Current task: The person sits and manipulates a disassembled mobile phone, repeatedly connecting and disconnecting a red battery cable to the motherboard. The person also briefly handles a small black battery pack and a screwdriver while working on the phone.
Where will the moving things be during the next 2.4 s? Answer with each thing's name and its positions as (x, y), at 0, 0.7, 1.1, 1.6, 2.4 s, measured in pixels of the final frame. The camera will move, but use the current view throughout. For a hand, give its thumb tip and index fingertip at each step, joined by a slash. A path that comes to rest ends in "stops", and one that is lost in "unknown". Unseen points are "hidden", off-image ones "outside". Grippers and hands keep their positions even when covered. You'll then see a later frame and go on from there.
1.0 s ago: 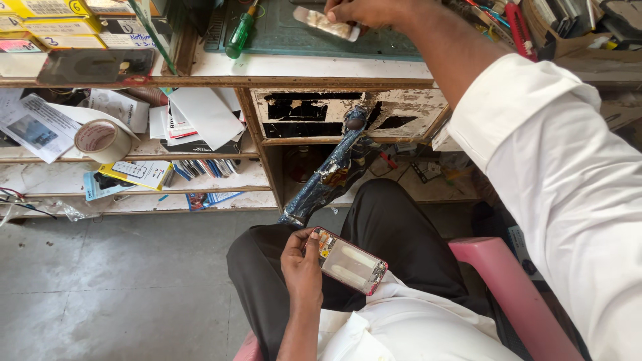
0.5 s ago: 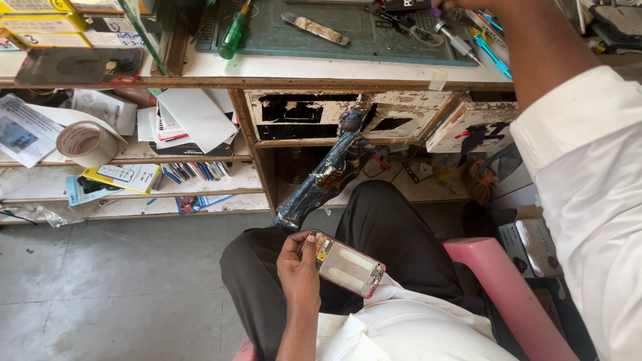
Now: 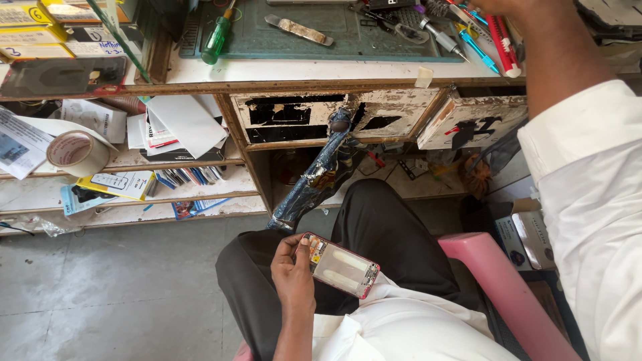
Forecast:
silver precision screwdriver: (441, 37) (447, 19) outside (392, 7) (387, 123)
right hand: (457, 9)/(466, 3) (440, 21)/(443, 16) outside outside (397, 116)/(395, 89)

